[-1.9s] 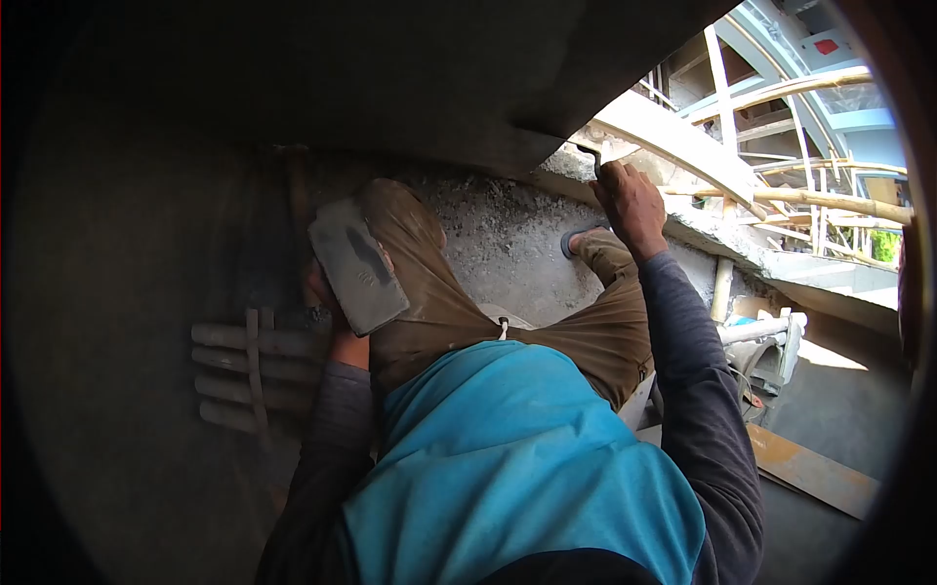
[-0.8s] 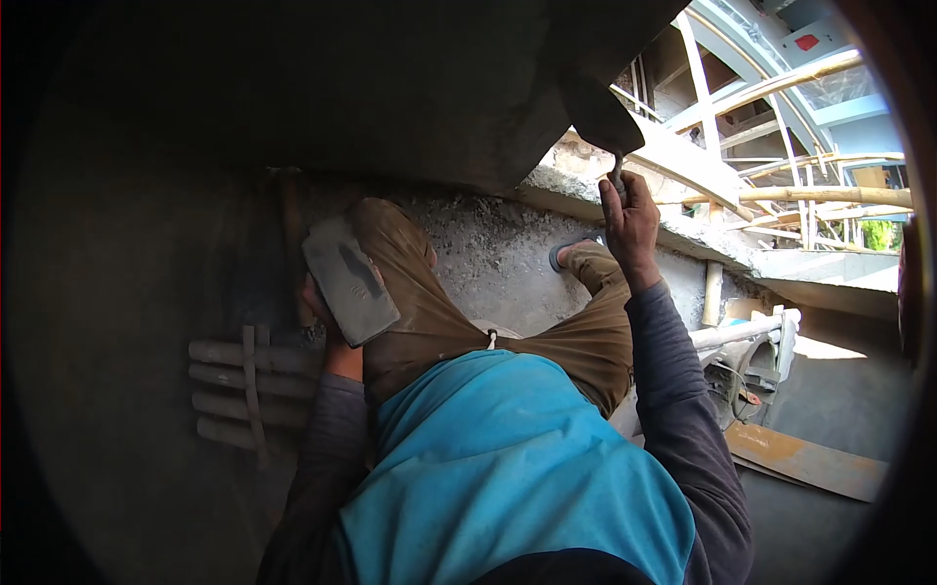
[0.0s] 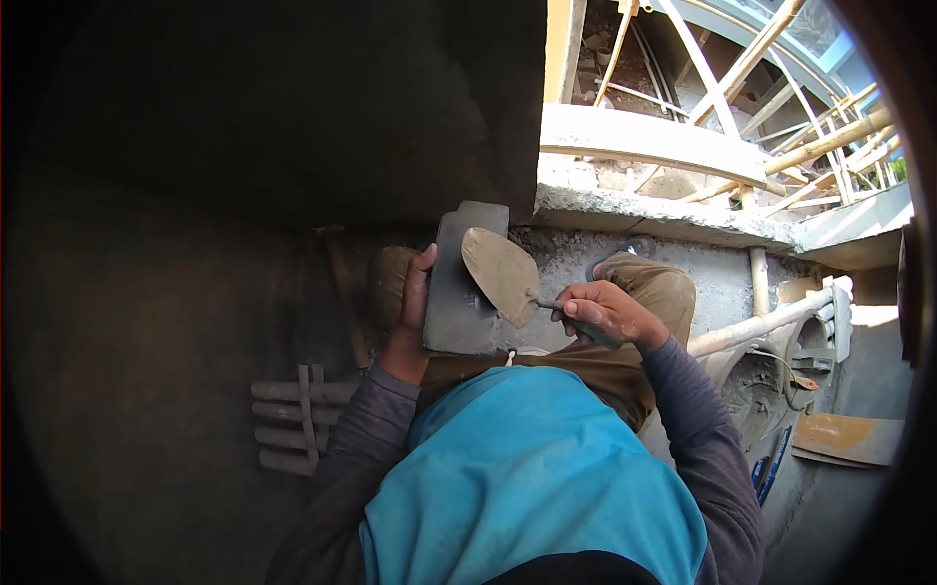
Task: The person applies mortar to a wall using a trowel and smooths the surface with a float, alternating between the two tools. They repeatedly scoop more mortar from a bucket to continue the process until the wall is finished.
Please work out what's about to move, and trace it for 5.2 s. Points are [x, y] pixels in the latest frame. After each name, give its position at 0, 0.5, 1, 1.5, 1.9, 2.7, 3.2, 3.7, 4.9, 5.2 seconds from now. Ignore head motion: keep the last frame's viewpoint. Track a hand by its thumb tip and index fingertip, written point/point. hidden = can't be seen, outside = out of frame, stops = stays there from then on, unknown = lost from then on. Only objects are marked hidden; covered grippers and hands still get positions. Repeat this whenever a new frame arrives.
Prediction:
pointed steel trowel with wooden handle: [509, 281] [566, 231] [529, 307] [562, 217] [560, 201] [594, 97] [584, 120] [583, 110] [599, 79] [628, 2]
gray rectangular plastering float: [463, 285] [439, 288] [431, 269] [383, 313] [384, 306] stops
left hand: [420, 238]/[473, 233] [394, 247]/[465, 242] [396, 242]/[447, 234] [346, 306]/[388, 285] [348, 299]/[391, 279] stops
right hand: [567, 300]/[561, 318] [606, 260]/[614, 238] [574, 306]/[577, 285] [586, 239]/[596, 228] [579, 221]/[589, 211] [617, 147]/[632, 139] [617, 159]/[631, 149] [618, 152]/[628, 140] [647, 123]/[657, 116] [667, 68]/[675, 61]

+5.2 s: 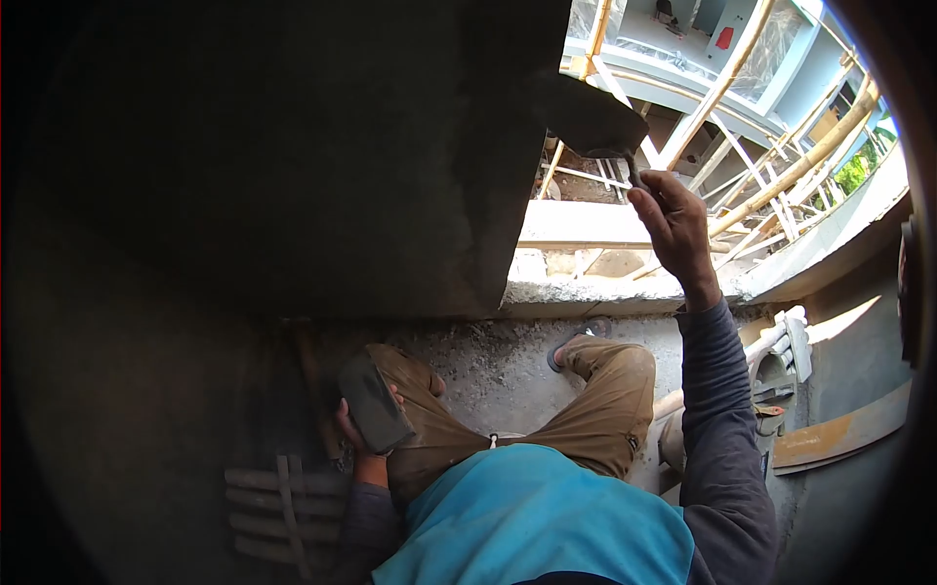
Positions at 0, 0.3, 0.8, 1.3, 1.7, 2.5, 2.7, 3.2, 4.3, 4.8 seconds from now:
pointed steel trowel with wooden handle: [603, 127] [577, 117] [583, 130] [616, 270] [776, 387] [782, 392] [782, 392] [782, 392] hidden hidden
gray rectangular plastering float: [375, 402] [374, 403] [374, 401] [400, 382] [472, 354] [667, 344] [706, 349] [741, 388] hidden hidden
left hand: [339, 394]/[377, 374] [339, 396]/[376, 375] [339, 393]/[378, 374] [368, 370]/[407, 354] [455, 330]/[484, 328] [654, 311]/[670, 324] [696, 322]/[704, 331] [715, 402]/[735, 375] unknown
right hand: [633, 190]/[638, 179] [619, 179]/[619, 174] [623, 193]/[625, 186] [642, 314]/[642, 311] [760, 411]/[754, 409] [769, 404]/[778, 392] [713, 412]/[707, 399] [788, 390]/[779, 367] [751, 391]/[755, 382] [767, 389]/[771, 386]

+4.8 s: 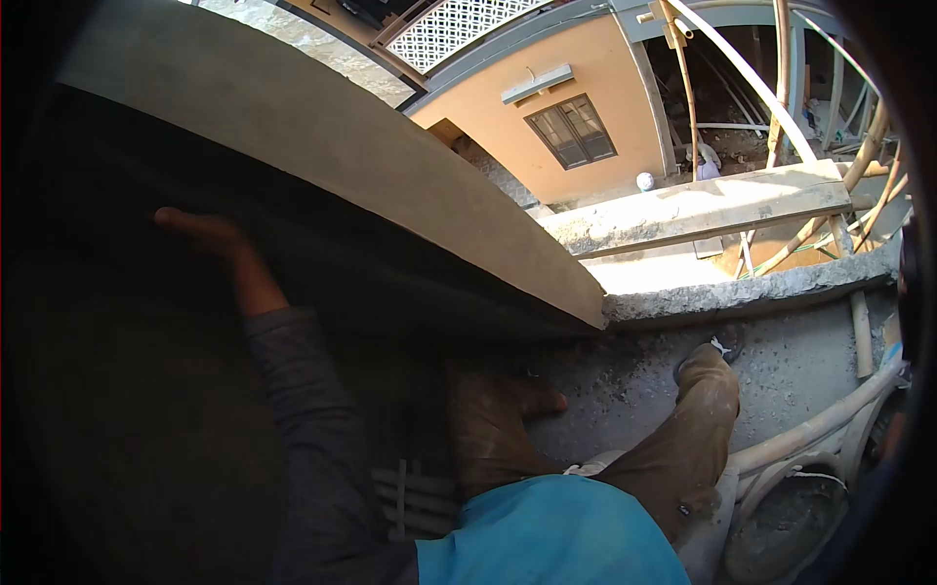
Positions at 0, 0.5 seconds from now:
left hand: [162, 214]/[160, 211] [121, 207]/[122, 226]

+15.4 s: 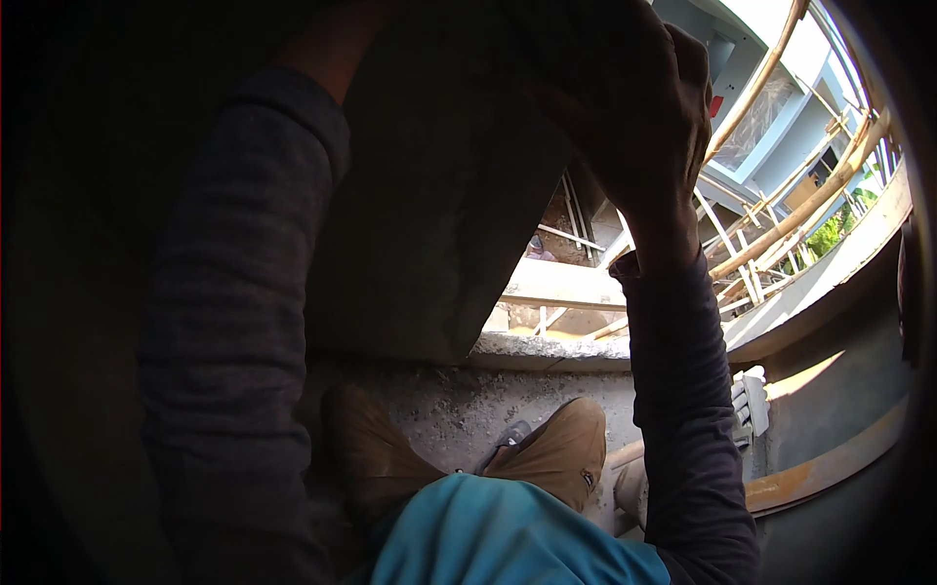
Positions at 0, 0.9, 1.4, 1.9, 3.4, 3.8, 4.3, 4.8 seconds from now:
gray rectangular plastering float: hidden hidden [498, 323] [490, 374] [447, 168] [429, 203] [429, 140] outside

